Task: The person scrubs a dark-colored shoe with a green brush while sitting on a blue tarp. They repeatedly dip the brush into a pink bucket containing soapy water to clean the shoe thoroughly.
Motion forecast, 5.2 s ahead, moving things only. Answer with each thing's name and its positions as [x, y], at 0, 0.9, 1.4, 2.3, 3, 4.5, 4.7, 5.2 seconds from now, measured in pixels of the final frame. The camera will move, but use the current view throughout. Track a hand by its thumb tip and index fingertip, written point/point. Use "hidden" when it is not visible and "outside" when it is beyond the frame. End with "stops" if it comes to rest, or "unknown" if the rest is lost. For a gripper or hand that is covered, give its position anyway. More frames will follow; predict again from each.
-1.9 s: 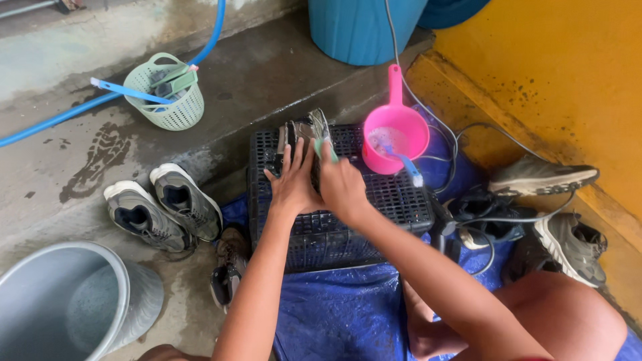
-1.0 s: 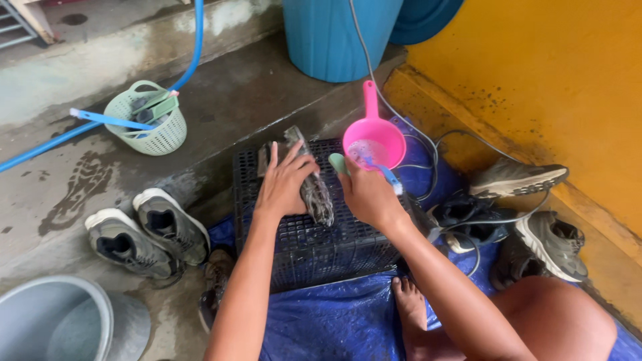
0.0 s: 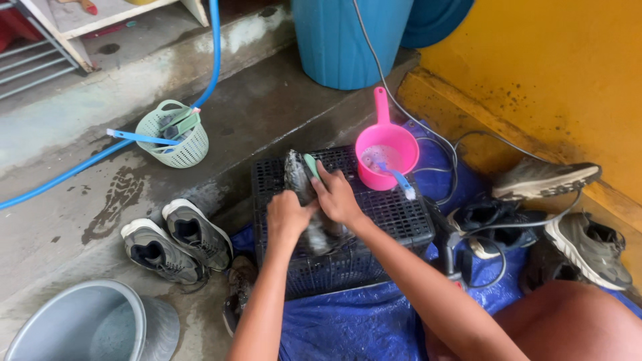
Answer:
green scrub brush: [314, 169] [310, 187] [300, 151] [313, 186] [324, 185] [301, 144] [308, 175] [305, 145]
left hand: [326, 201]/[299, 209] [319, 223]/[292, 170] [323, 223]/[294, 171] [322, 219]/[297, 169] [320, 220]/[297, 170] stops
right hand: [315, 180]/[318, 162] [315, 205]/[312, 180] [296, 171]/[303, 147] [318, 203]/[317, 180] [326, 203]/[330, 182] [303, 155]/[306, 137] [311, 192]/[311, 168] [305, 156]/[307, 142]

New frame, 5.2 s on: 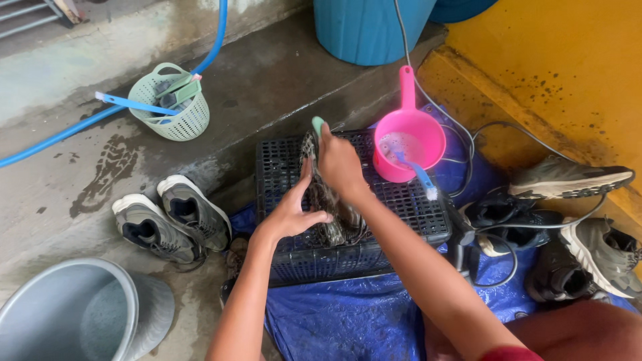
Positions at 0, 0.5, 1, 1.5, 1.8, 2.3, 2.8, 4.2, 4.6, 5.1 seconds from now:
green scrub brush: [319, 129] [316, 121] [321, 138] [326, 164] [318, 131] [318, 123] [313, 124] [319, 140] [317, 123] [331, 152]
right hand: [318, 142]/[322, 126] [319, 130]/[318, 115] [323, 156]/[325, 133] [330, 184]/[332, 160] [316, 143]/[317, 126] [319, 137]/[322, 118] [316, 136]/[318, 116] [321, 160]/[325, 133] [318, 139]/[323, 117] [335, 174]/[337, 149]

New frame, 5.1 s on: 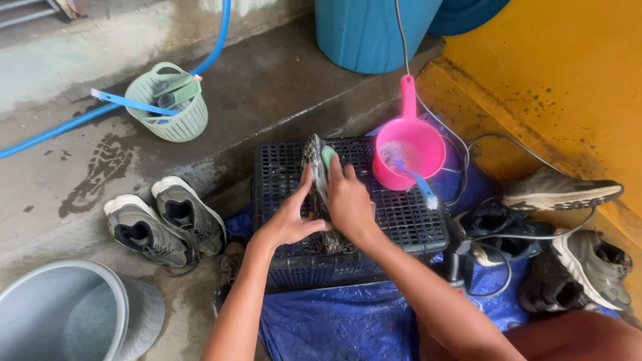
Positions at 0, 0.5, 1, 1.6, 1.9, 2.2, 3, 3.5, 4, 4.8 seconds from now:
green scrub brush: [329, 159] [333, 174] [322, 174] [321, 173] [310, 126] [325, 175] [320, 131] [324, 147] [320, 174] [314, 134]
right hand: [333, 181]/[335, 156] [331, 199]/[340, 171] [329, 196]/[330, 170] [326, 194]/[327, 169] [313, 134]/[314, 121] [330, 196]/[330, 171] [322, 143]/[324, 125] [328, 165]/[328, 143] [324, 193]/[325, 168] [318, 144]/[320, 126]

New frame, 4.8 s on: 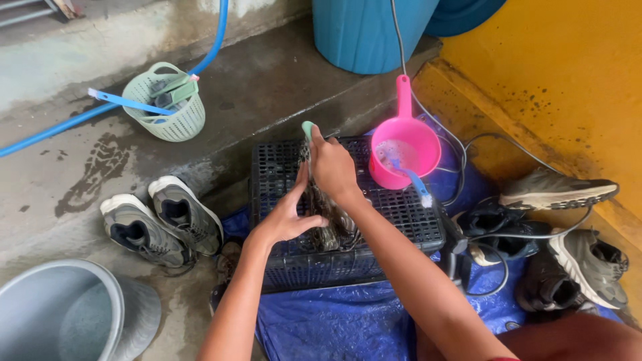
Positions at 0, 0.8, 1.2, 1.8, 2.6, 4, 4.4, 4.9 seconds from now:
green scrub brush: [309, 133] [318, 168] [311, 124] [321, 139] [317, 183] [311, 124] [311, 154] [317, 173]
right hand: [313, 143]/[315, 126] [321, 189]/[322, 164] [313, 130]/[314, 118] [319, 151]/[322, 133] [321, 198]/[322, 171] [313, 131]/[313, 116] [311, 168]/[314, 148] [319, 190]/[323, 167]

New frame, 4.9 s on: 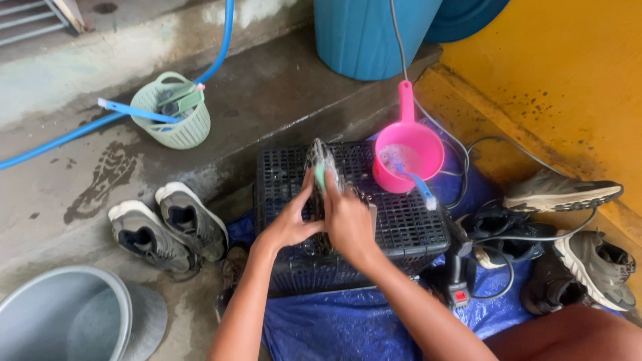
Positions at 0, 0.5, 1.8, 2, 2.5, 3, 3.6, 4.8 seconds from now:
dark soapy sneaker: [321, 199] [327, 197] [344, 200] [339, 202] [308, 185] [310, 201] [311, 196] [310, 215]
green scrub brush: [322, 178] [326, 196] hidden hidden [342, 169] [327, 162] [327, 175] [323, 152]
left hand: [338, 224]/[315, 168] [329, 228]/[314, 169] [333, 252]/[344, 165] [330, 254]/[335, 179] [330, 209]/[293, 185] [324, 222]/[295, 187] [327, 226]/[311, 185] [317, 187]/[311, 181]
right hand: [324, 196]/[328, 173] [329, 212]/[330, 183] [398, 161]/[398, 165] [388, 162]/[395, 163] [342, 189]/[340, 165] [333, 177]/[331, 159] [336, 194]/[332, 174] [324, 168]/[326, 147]

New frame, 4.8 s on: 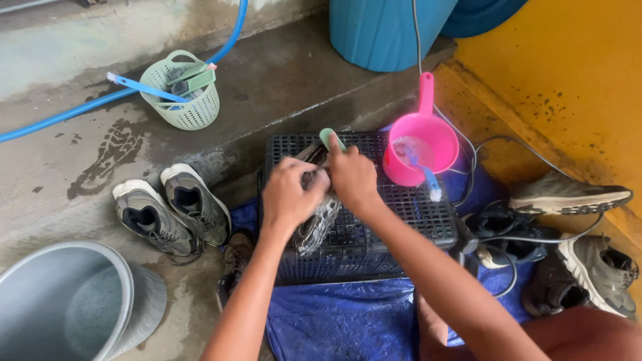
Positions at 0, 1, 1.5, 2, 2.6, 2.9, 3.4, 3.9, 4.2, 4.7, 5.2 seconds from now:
dark soapy sneaker: [315, 204] [318, 204] [318, 207] [318, 208] [327, 205] [337, 193] [327, 183] [323, 190] stops
green scrub brush: [331, 141] [363, 153] [361, 151] [361, 154] [356, 164] [354, 170] [349, 180] [327, 179] [319, 148] stops
left hand: [324, 176]/[317, 169] [318, 148]/[315, 161] [258, 148]/[263, 157] [255, 133]/[249, 112] [343, 228]/[314, 181] [305, 205]/[335, 185] [335, 185]/[291, 133] [309, 173]/[302, 136] [311, 168]/[300, 141] stops
right hand: [331, 158]/[333, 136] [328, 179]/[355, 155] [333, 178]/[360, 156] [340, 182]/[368, 163] [399, 152]/[408, 158] [400, 158]/[406, 153] [355, 202]/[354, 178] [331, 208]/[336, 178] [317, 169]/[326, 144] [318, 155]/[319, 137] [320, 159]/[321, 143]

